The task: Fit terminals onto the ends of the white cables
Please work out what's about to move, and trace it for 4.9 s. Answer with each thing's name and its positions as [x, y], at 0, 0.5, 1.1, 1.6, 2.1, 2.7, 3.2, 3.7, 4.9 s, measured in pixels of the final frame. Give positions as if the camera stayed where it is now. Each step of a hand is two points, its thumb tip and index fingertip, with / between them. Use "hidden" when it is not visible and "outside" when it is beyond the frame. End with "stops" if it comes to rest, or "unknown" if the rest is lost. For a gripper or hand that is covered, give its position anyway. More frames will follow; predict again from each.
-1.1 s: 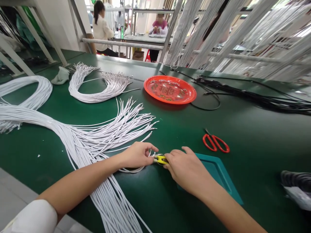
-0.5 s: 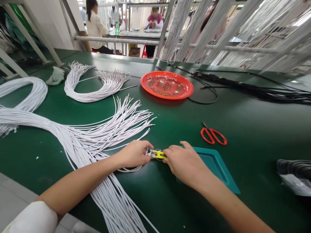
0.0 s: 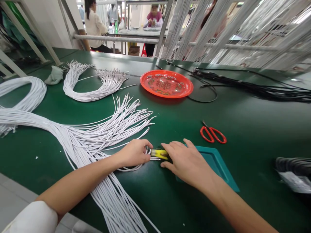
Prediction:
small bunch of white cables: [134, 168] [130, 160] [150, 152] [140, 167] [117, 104] hidden hidden hidden hidden
single white cable: hidden hidden hidden hidden [154, 180] [154, 180] [158, 187] [182, 199] hidden
left hand: [148, 156]/[152, 150] [147, 144]/[149, 137] [158, 160]/[153, 142] [138, 171]/[137, 169] [124, 110]/[117, 110] [140, 140]/[139, 131] [149, 181]/[145, 170] [164, 188]/[160, 179] unknown
right hand: [164, 160]/[162, 149] [161, 160]/[161, 145] [160, 165]/[161, 142] [167, 157]/[163, 136] [187, 141]/[171, 135] [186, 140]/[172, 135] stops

